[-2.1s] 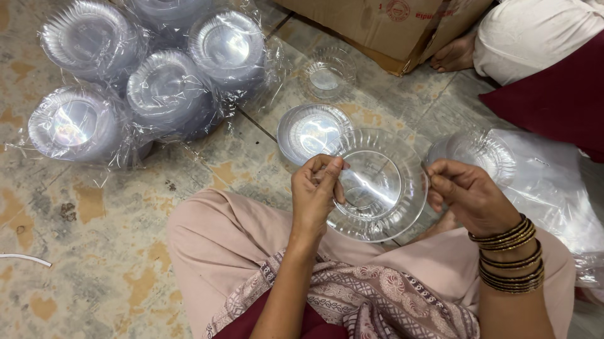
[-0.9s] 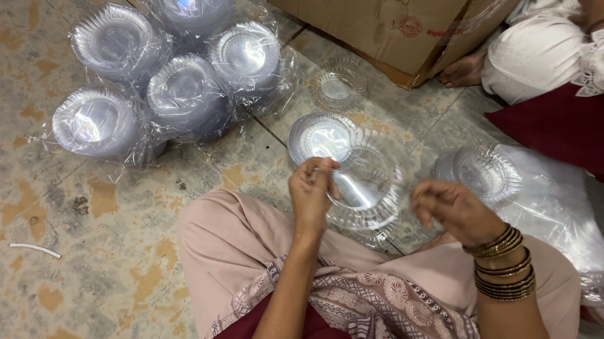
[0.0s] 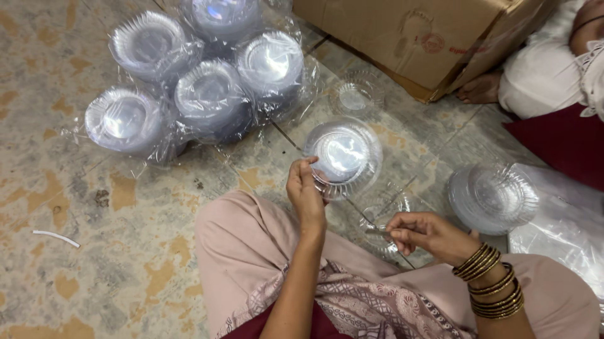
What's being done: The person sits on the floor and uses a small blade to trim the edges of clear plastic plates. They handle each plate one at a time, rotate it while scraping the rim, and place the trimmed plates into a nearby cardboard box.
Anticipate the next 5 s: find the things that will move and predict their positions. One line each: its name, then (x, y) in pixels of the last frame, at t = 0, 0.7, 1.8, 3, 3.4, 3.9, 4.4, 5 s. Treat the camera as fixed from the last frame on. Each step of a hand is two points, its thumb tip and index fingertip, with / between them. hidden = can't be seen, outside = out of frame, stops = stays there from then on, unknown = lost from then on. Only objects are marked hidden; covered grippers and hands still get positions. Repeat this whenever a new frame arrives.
small metal blade: (377, 231) (295, 156) (299, 164) (455, 156) (439, 154) (469, 143) (467, 144) (451, 161)
clear plastic plate: (387, 224) (387, 224) (387, 224) (387, 224) (394, 174) (408, 153) (405, 155) (394, 220)
left hand: (307, 164)/(316, 162) (302, 151)/(318, 147) (303, 160)/(319, 153) (347, 196)/(345, 197) (346, 174)/(350, 171) (364, 183)/(362, 161) (361, 180)/(359, 158) (371, 188)/(373, 173)
right hand: (398, 235)/(391, 239) (342, 146)/(334, 146) outside (453, 168)/(439, 181) (435, 167)/(418, 162) (459, 153)/(441, 149) (457, 155)/(438, 152) (460, 175)/(445, 179)

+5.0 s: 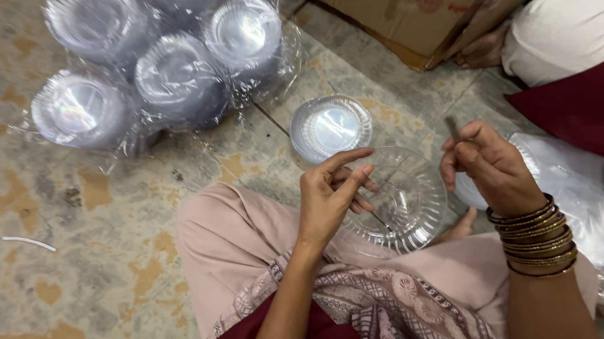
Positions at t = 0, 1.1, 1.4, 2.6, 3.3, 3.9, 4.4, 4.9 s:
clear plastic plate: (392, 200) (406, 248) (359, 203) (373, 200) (389, 213) (379, 191) (355, 182) (380, 202)
left hand: (366, 168)/(368, 150) (390, 198)/(398, 189) (343, 164)/(351, 157) (341, 161)/(349, 155) (366, 172)/(373, 168) (341, 156)/(347, 151) (317, 147)/(324, 141) (354, 164)/(361, 158)
right hand: (464, 147)/(447, 152) (460, 191)/(477, 211) (484, 223)/(502, 240) (457, 212)/(453, 228) (456, 174)/(456, 198) (450, 160)/(441, 183) (430, 216)/(419, 229) (450, 177)/(452, 201)

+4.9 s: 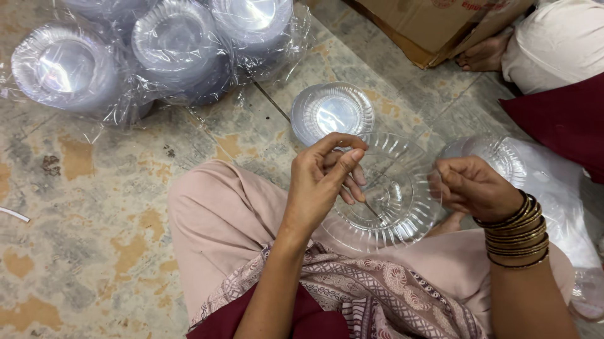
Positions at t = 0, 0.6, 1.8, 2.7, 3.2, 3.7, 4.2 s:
small metal blade: hidden (446, 135) (442, 153) (447, 116) (452, 111) (417, 146) (480, 102)
clear plastic plate: (377, 193) (375, 154) (386, 172) (399, 135) hidden hidden hidden
clear plastic plate: hidden hidden hidden (371, 202) (371, 202) (402, 180) (425, 120)
left hand: (358, 151)/(365, 146) (327, 133)/(344, 118) (352, 143)/(357, 130) (357, 150)/(362, 135) (338, 173)/(319, 167) (359, 157)/(363, 151) (379, 153)/(382, 133)
right hand: (447, 173)/(446, 196) (451, 137)/(431, 149) (457, 159)/(446, 175) (453, 129)/(437, 137) (460, 125)/(443, 139) (429, 159)/(417, 162) (473, 119)/(459, 118)

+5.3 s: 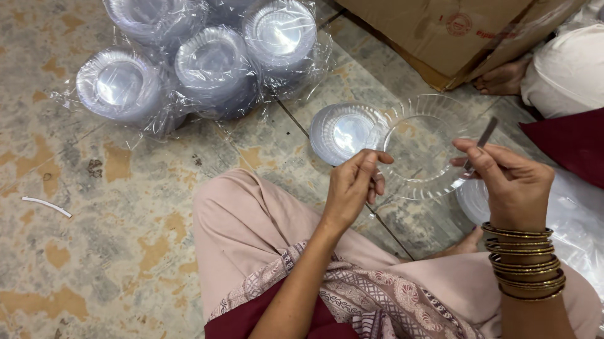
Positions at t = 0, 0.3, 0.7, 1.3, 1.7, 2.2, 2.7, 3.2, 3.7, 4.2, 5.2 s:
small metal blade: (486, 135) (522, 128) (539, 130) (474, 141) (452, 148) (405, 156) (402, 143) hidden hidden hidden (509, 123)
clear plastic plate: (427, 147) (457, 114) (470, 107) (412, 159) (397, 171) (375, 178) hidden hidden hidden hidden hidden
clear plastic plate: hidden hidden hidden hidden hidden hidden hidden (509, 196) (509, 196) (498, 186) (426, 140)
left hand: (372, 154)/(390, 160) (371, 154)/(390, 156) (401, 179)/(402, 175) (373, 154)/(365, 126) (362, 152)/(372, 133) (337, 152)/(331, 139) (342, 166)/(335, 155) (483, 191)/(465, 166) (498, 196)/(484, 167) (482, 165)/(472, 160) (377, 155)/(384, 134)
right hand: (472, 149)/(465, 142) (496, 140)/(494, 128) (512, 138)/(507, 131) (461, 158)/(454, 152) (443, 167)/(434, 163) (403, 171)/(398, 169) (405, 158)/(405, 153) (441, 157)/(450, 149) (441, 154)/(450, 148) (462, 143)/(467, 136) (495, 141)/(479, 136)

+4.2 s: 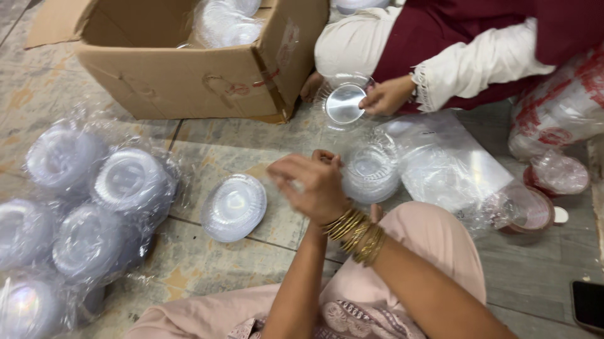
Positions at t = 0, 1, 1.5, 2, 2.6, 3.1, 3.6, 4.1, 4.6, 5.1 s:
small metal blade: hidden (297, 136) (302, 133) (286, 164) (281, 164) (280, 154) (285, 151) (270, 163) (259, 174) hidden
clear plastic plate: (366, 160) (269, 180) (263, 182) (274, 203) (267, 196) (255, 174) (236, 191) (249, 197) hidden hidden
stack of clear plastic plates: (234, 207) (234, 207) (234, 207) (234, 207) (234, 207) (234, 207) (234, 207) (244, 203) (253, 202) (248, 208)
left hand: (341, 155)/(334, 155) (225, 226)/(228, 202) (226, 228)/(229, 201) (229, 223)/(224, 202) (241, 225)/(236, 202) (247, 221)/(253, 199) (218, 217)/(227, 222) (196, 199)/(198, 206) (205, 196)/(224, 203) (247, 220)/(220, 190)
right hand: (270, 176)/(270, 168) (299, 154)/(293, 154) (304, 150)/(297, 151) (298, 175)/(293, 172) (293, 176)/(288, 171) (288, 167)/(284, 160) (293, 162)/(289, 157) (267, 165)/(266, 172) (254, 174)/(254, 184) (250, 159)/(242, 152)

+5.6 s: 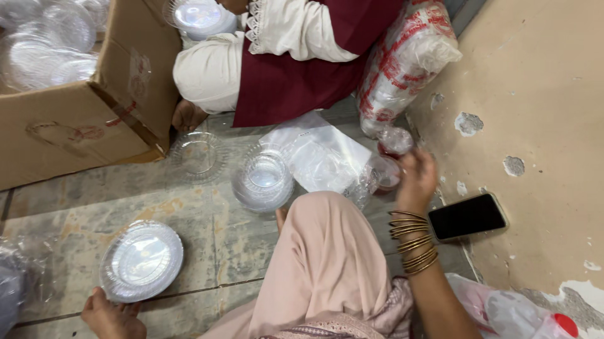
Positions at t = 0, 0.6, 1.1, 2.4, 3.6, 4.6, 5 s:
stack of clear plastic plates: (142, 261) (142, 261) (142, 261) (142, 261) (142, 261) (142, 261) (156, 243)
clear plastic bag: (326, 158) (326, 158) (328, 156) (155, 257) (157, 299) (147, 293) (133, 333)
left hand: (93, 279)/(89, 285) (102, 287)/(85, 299) (111, 276)/(92, 290) (96, 265)/(135, 281) (136, 258)/(168, 277) (124, 258)/(131, 274) (131, 287)/(103, 284)
right hand: (407, 156)/(413, 149) (346, 191)/(348, 184) (336, 162)/(342, 162) (190, 180)/(194, 196) (167, 264)/(168, 262) (175, 235)/(188, 248) (154, 219)/(170, 199)

